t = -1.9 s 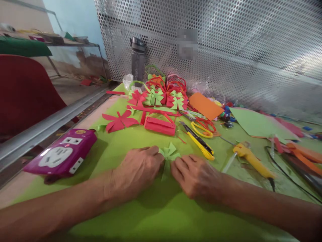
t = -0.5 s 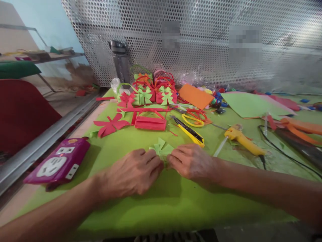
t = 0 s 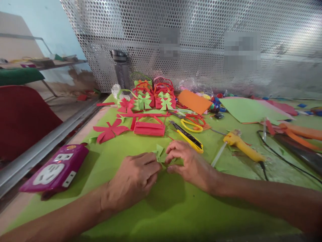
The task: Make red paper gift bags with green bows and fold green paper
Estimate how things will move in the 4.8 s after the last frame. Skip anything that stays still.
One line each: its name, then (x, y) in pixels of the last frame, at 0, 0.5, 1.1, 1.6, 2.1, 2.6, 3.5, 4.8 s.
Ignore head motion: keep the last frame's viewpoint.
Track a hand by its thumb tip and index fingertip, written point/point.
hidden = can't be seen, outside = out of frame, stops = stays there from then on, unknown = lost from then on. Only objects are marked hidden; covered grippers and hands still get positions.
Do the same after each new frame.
left hand: (155, 165)/(159, 175) (158, 168)/(155, 171) (166, 183)/(155, 182) (168, 192)/(159, 183) (168, 200)/(158, 183) (168, 201)/(158, 183) (175, 203)/(163, 174) (169, 196)/(165, 169)
right hand: (166, 169)/(166, 166) (167, 162)/(168, 165) (173, 168)/(175, 174) (173, 158)/(176, 166) (173, 158)/(177, 166) (172, 161)/(175, 167) (173, 161)/(174, 167) (181, 154)/(176, 152)

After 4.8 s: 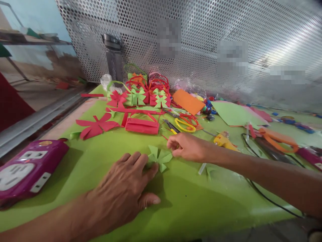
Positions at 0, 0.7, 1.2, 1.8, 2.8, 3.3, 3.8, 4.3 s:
left hand: (161, 198)/(157, 170) (160, 197)/(157, 173) (160, 197)/(156, 174) (160, 200)/(156, 173) (159, 203)/(155, 172) (154, 193)/(156, 173) (158, 191)/(154, 173) (166, 196)/(155, 174)
right hand: (174, 154)/(170, 152) (169, 159)/(163, 159) (165, 159)/(166, 160) (165, 160)/(165, 164) (164, 159)/(165, 163) (164, 161)/(165, 163) (164, 160)/(164, 163) (164, 159)/(163, 161)

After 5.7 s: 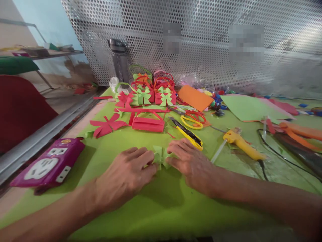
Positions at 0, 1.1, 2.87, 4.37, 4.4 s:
left hand: (155, 169)/(151, 173) (155, 164)/(157, 167) unknown
right hand: (178, 165)/(171, 166) (185, 159)/(172, 162) (165, 142)/(156, 137) (168, 135)/(162, 129) (169, 138)/(162, 133)

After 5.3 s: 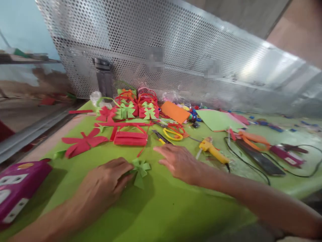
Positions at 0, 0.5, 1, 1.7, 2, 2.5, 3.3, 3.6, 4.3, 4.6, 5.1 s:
yellow hot glue gun: (210, 149) (212, 145) (217, 133) (166, 156) (171, 161) (165, 160) (168, 161) (168, 162) (167, 162) (167, 163) (171, 164)
right hand: (162, 160)/(154, 151) (212, 152)/(212, 144) (209, 142)/(209, 136) (170, 175)/(175, 178) (177, 182)/(177, 180) (169, 180)/(174, 181) (169, 183)/(178, 188) (169, 184)/(170, 180) (169, 184)/(167, 178) (168, 182)/(166, 174) (168, 182)/(172, 179)

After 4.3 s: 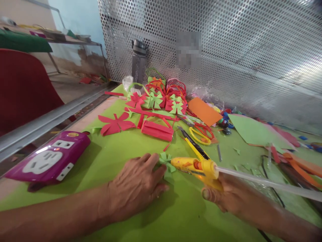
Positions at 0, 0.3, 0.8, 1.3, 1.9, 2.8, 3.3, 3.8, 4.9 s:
yellow hot glue gun: (200, 169) (199, 168) (203, 170) (220, 159) (236, 157) (239, 159) stops
left hand: (165, 185)/(160, 177) (166, 185)/(161, 174) (164, 184)/(160, 175) (162, 175)/(163, 166) (163, 180)/(160, 168) (165, 184)/(161, 171) (165, 174)/(164, 173) unknown
right hand: (199, 193)/(191, 182) (198, 191)/(190, 177) (197, 190)/(197, 185) (225, 176)/(227, 155) (244, 160)/(239, 153) (170, 153)/(170, 156) (170, 155)/(168, 155) (180, 158)/(174, 158) (169, 156)/(166, 146)

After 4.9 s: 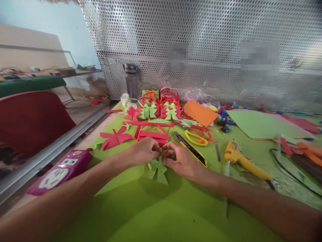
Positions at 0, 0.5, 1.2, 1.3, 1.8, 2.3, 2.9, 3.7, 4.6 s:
green paper bow: (158, 168) (159, 168) (158, 171) (158, 171) (159, 171) (159, 171) (160, 172) (162, 170) (155, 158)
left hand: (157, 156)/(156, 158) (160, 157)/(155, 161) (158, 158)/(164, 162) (158, 158)/(164, 162) (154, 159)/(160, 164) (154, 160)/(156, 169) (155, 161)/(153, 172) (146, 174)/(154, 173) (151, 164)/(161, 159)
right hand: (163, 162)/(160, 152) (164, 160)/(161, 152) (165, 161)/(165, 161) (165, 161)/(165, 161) (167, 162)/(165, 161) (165, 161)/(164, 161) (166, 162)/(163, 161) (163, 160)/(163, 162) (169, 153)/(168, 158)

